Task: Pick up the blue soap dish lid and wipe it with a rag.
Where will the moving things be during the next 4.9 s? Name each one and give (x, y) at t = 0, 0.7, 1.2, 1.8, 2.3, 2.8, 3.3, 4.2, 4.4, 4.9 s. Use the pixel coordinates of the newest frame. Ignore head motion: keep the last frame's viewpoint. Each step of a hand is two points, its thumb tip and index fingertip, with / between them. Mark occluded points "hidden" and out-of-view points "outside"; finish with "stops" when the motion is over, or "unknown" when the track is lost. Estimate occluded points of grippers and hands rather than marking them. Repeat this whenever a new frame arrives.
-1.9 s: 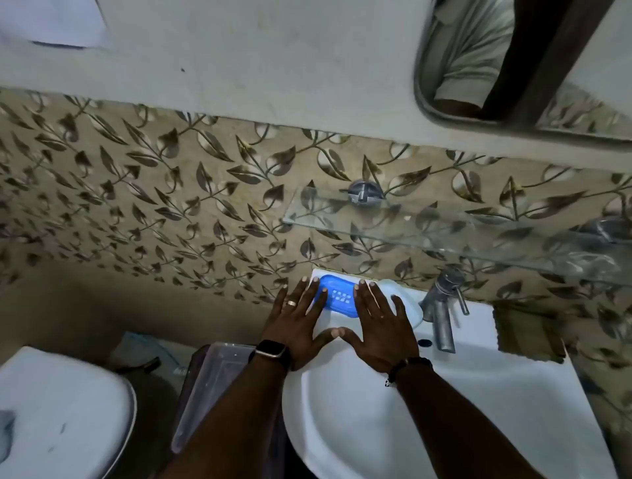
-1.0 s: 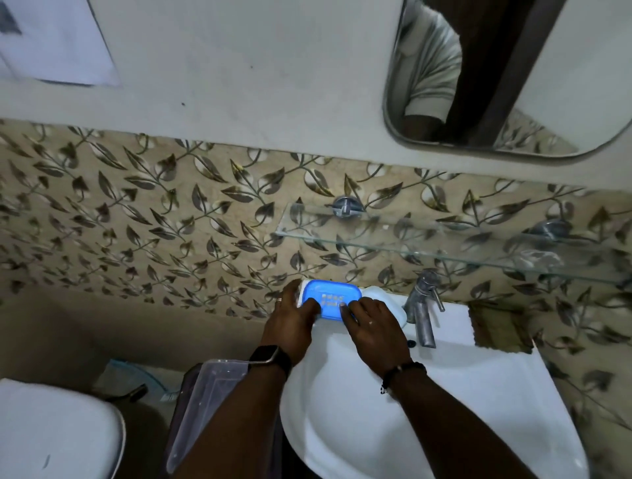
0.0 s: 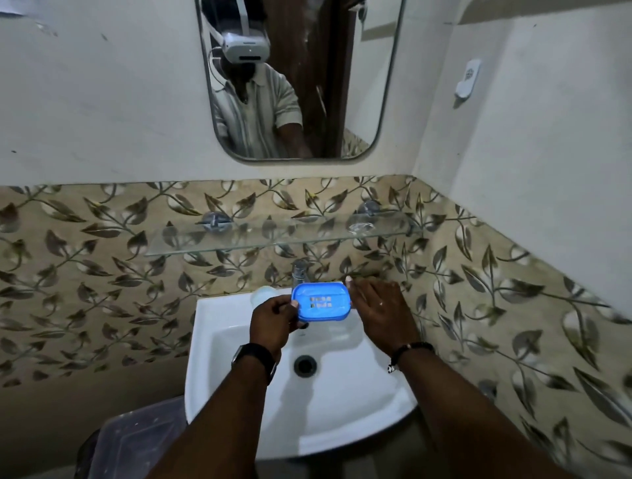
blue perforated soap dish lid: (321, 301) (318, 306) (318, 308) (318, 298) (309, 297) (294, 294) (281, 292) (289, 299) (291, 294) (278, 293)
olive-brown rag: (375, 283) (375, 283) (363, 287) (339, 268) (318, 289) (313, 290) (293, 289) (310, 309) (283, 314) (293, 293)
left hand: (295, 306)/(296, 303) (292, 313)/(292, 306) (293, 317)/(294, 309) (296, 304)/(299, 300) (290, 301)/(293, 295) (274, 300)/(274, 293) (270, 301)/(270, 293) (266, 301)/(266, 295) (268, 305)/(268, 299) (259, 301)/(259, 294)
right hand: (368, 296)/(355, 280) (378, 302)/(370, 296) (366, 314)/(361, 308) (341, 273)/(335, 273) (328, 295)/(319, 285) (321, 309)/(309, 286) (295, 314)/(277, 308) (312, 317)/(316, 303) (286, 312)/(282, 320) (297, 314)/(289, 295)

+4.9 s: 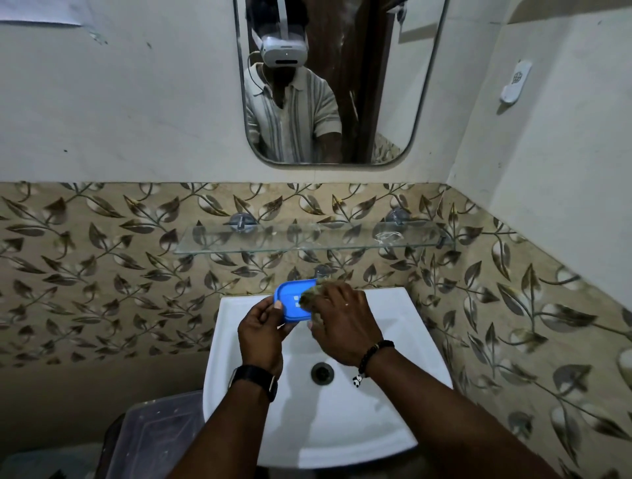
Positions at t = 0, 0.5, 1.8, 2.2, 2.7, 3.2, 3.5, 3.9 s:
blue perforated soap dish lid: (299, 299) (311, 299) (325, 323) (325, 283) (331, 306) (327, 291) (334, 289) (334, 288)
olive-brown rag: (314, 300) (310, 321) (320, 295) (347, 297) (344, 293) (357, 297) (361, 297) (337, 288)
left hand: (279, 306)/(280, 299) (295, 309)/(293, 291) (314, 310)/(313, 312) (298, 292)/(306, 296) (319, 284)/(323, 283) (306, 285)/(307, 283) (303, 288)/(313, 292) (313, 289)/(321, 294)
right hand: (316, 323)/(310, 302) (320, 322)/(304, 302) (331, 305)/(311, 297) (346, 283)/(347, 278) (355, 288)/(343, 279) (353, 279)/(351, 272) (354, 278)/(356, 277) (348, 302)/(337, 287)

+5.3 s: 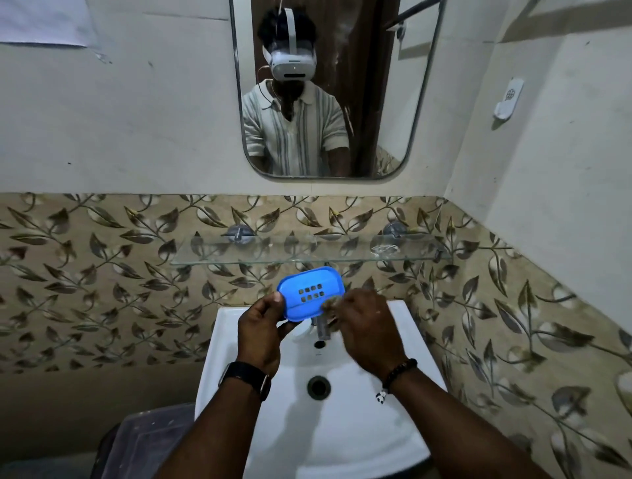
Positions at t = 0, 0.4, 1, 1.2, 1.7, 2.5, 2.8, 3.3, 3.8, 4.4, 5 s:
blue perforated soap dish lid: (311, 292) (323, 299) (323, 304) (319, 306) (305, 317) (297, 312) (302, 311) (304, 303) (302, 304) (303, 306) (316, 325)
olive-brown rag: (334, 312) (356, 342) (341, 343) (341, 349) (373, 328) (348, 309) (323, 298) (334, 374) (312, 341) (332, 356) (384, 324)
left hand: (280, 297)/(289, 297) (294, 299)/(298, 291) (293, 312)/(298, 294) (289, 310)/(293, 297) (298, 317)/(301, 301) (285, 313)/(288, 300) (284, 314)/(286, 298) (282, 312)/(277, 293) (278, 314)/(276, 297) (277, 313)/(276, 298) (289, 325)/(290, 313)
right hand: (346, 314)/(336, 307) (369, 293)/(368, 306) (345, 298)/(350, 296) (339, 305)/(349, 304) (313, 312)/(306, 306) (304, 315)/(289, 313) (320, 312)/(312, 304) (317, 315)/(314, 315) (305, 330)/(285, 324) (339, 325)/(342, 302) (389, 300)/(391, 285)

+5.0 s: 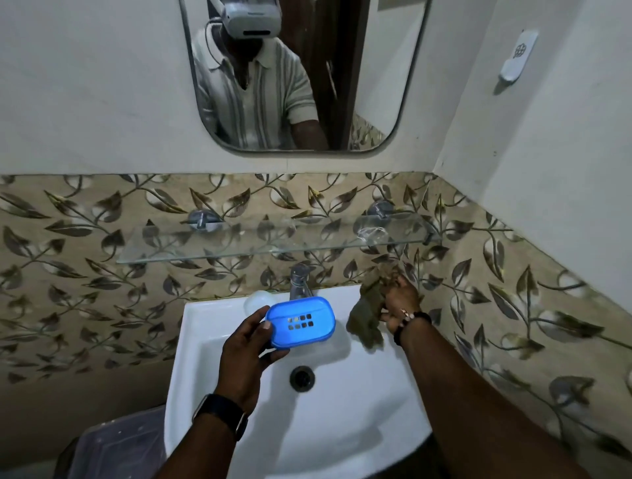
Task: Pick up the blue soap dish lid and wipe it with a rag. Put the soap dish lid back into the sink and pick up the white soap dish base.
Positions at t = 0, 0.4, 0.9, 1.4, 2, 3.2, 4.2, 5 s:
blue perforated soap dish lid: (300, 322) (294, 319) (312, 317) (313, 305) (223, 309) (216, 317) stops
white soap dish base: (260, 303) (260, 303) (260, 303) (260, 303) (260, 303) (260, 303) (260, 303) (269, 329)
left hand: (269, 325)/(270, 310) (267, 321)/(268, 306) (284, 318)/(286, 303) (286, 310)/(288, 296) (186, 319)/(182, 314) (205, 329)/(197, 311) (240, 350)/(252, 341) (251, 359)/(267, 353)
right hand: (377, 287)/(378, 270) (381, 286)/(386, 279) (365, 312)/(366, 291) (340, 294)/(337, 284) (250, 303)/(250, 283) (247, 319)/(247, 311) (277, 347)/(271, 347) (284, 369)/(270, 364)

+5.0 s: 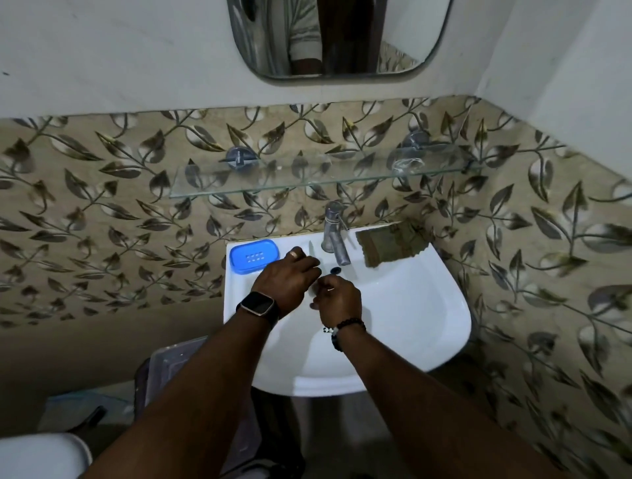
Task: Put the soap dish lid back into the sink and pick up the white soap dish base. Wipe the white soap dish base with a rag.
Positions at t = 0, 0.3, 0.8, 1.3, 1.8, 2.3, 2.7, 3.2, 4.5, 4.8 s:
white soap dish base: (310, 259) (330, 237) (332, 245) (336, 261) (350, 260) (346, 257) (356, 251) (339, 263) (305, 254) (307, 256)
olive-brown rag: (392, 243) (392, 243) (392, 243) (392, 243) (392, 243) (392, 244) (401, 237) (332, 254) (312, 251) (322, 268)
left hand: (296, 284)/(310, 278) (335, 275)/(336, 265) (321, 233)/(311, 238) (310, 268)/(313, 271) (321, 270)/(321, 271) (316, 269)/(316, 270) (327, 260)/(328, 261) (319, 265)/(329, 261) (278, 258)/(292, 258) (280, 255)/(285, 242)
right hand: (326, 294)/(313, 289) (332, 282)/(324, 271) (347, 270)/(340, 272) (373, 265)/(362, 248) (400, 240)/(398, 231) (400, 249)/(395, 246) (410, 217)/(409, 213) (334, 287)/(336, 260) (315, 277)/(314, 254) (324, 270)/(330, 269)

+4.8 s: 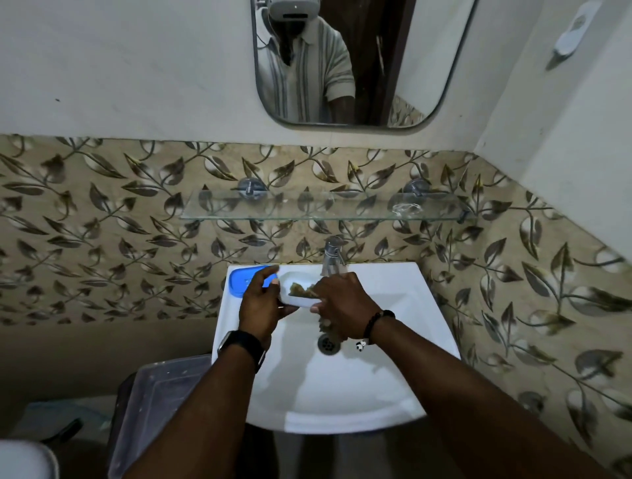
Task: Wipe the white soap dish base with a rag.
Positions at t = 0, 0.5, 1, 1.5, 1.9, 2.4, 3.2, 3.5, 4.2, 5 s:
white soap dish base: (301, 286) (326, 290) (324, 292) (336, 269) (337, 287) (329, 268) (350, 267) (337, 286) (351, 272) (330, 285)
olive-brown rag: (314, 299) (348, 268) (346, 283) (355, 294) (336, 259) (351, 284) (341, 261) (348, 267) (376, 293) (344, 290)
left hand: (276, 283)/(282, 271) (308, 283)/(304, 299) (300, 284)/(305, 296) (313, 285)/(322, 293) (320, 272)/(320, 276) (308, 264)/(316, 269) (330, 277)/(337, 276) (328, 281)/(335, 279) (322, 266)/(328, 258) (317, 281)/(319, 270)
right hand: (316, 302)/(322, 301) (349, 255)/(348, 257) (351, 267)/(340, 265) (363, 248)/(355, 246) (342, 258)/(333, 247) (360, 253)/(351, 251) (339, 280)/(335, 253) (360, 258)/(347, 244) (373, 258)/(374, 257) (341, 306)/(339, 283)

